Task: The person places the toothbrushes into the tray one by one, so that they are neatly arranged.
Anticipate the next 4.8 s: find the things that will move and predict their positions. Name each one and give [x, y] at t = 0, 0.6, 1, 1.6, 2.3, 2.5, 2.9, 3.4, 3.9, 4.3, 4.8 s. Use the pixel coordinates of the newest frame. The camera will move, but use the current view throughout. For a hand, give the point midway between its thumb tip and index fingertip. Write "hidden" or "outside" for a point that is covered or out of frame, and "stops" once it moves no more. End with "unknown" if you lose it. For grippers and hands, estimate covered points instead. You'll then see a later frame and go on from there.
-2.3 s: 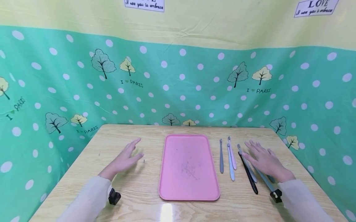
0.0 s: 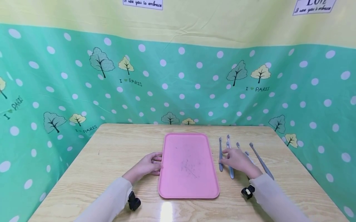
gray toothbrush: [221, 155] [219, 154] [218, 155] [214, 151] [193, 154] [188, 156] [179, 157] [172, 159] [169, 161] stops
right hand: [220, 157] [218, 158] [218, 158] [213, 154] [191, 159] [187, 161] [178, 162] [169, 165] [165, 167] [164, 164] [164, 163]

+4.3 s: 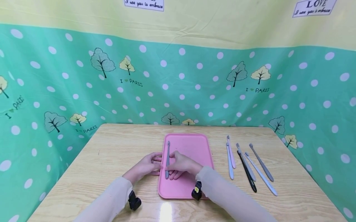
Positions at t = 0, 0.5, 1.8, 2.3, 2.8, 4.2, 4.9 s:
right hand: [164, 164] [164, 163] [165, 162] [174, 159] [189, 158] [227, 166] [229, 169]

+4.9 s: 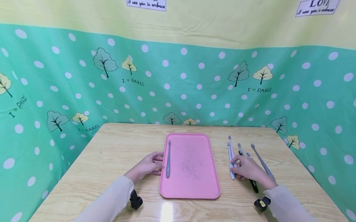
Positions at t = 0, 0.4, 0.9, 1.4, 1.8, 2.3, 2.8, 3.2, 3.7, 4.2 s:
light blue toothbrush: [231, 162] [229, 162] [229, 161] [227, 161] [226, 160] [226, 159] [220, 157] [213, 155] [197, 157] [186, 159]
right hand: [230, 169] [228, 169] [227, 167] [226, 167] [226, 167] [226, 166] [220, 164] [212, 163] [196, 165] [184, 168]

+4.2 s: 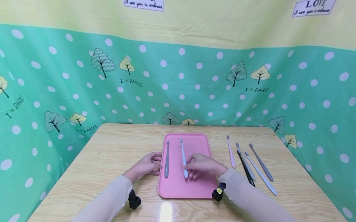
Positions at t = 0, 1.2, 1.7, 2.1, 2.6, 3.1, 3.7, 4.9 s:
light blue toothbrush: [184, 159] [172, 160] stops
right hand: [182, 168] [169, 170] [169, 169] [169, 167] [169, 166] [170, 166] [174, 164] [200, 161]

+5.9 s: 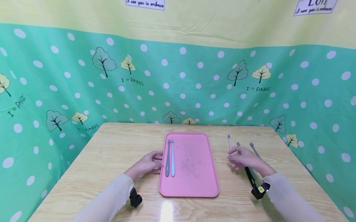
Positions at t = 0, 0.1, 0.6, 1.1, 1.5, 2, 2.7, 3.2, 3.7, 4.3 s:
pink toothbrush: [231, 147] [231, 147] [232, 151] [230, 151] [229, 151] [228, 151] [224, 150] [214, 149] [199, 152] [185, 156]
right hand: [227, 157] [229, 156] [233, 158] [231, 159] [230, 159] [229, 160] [224, 159] [214, 157] [199, 162] [185, 166]

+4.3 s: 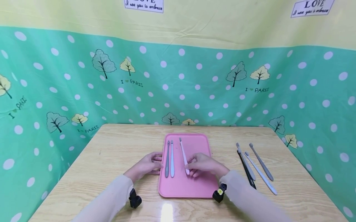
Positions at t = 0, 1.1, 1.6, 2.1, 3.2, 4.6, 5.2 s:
pink toothbrush: [184, 157] [178, 159] stops
right hand: [184, 167] [176, 169] [175, 167] [175, 167] [175, 167] [180, 166] [198, 163]

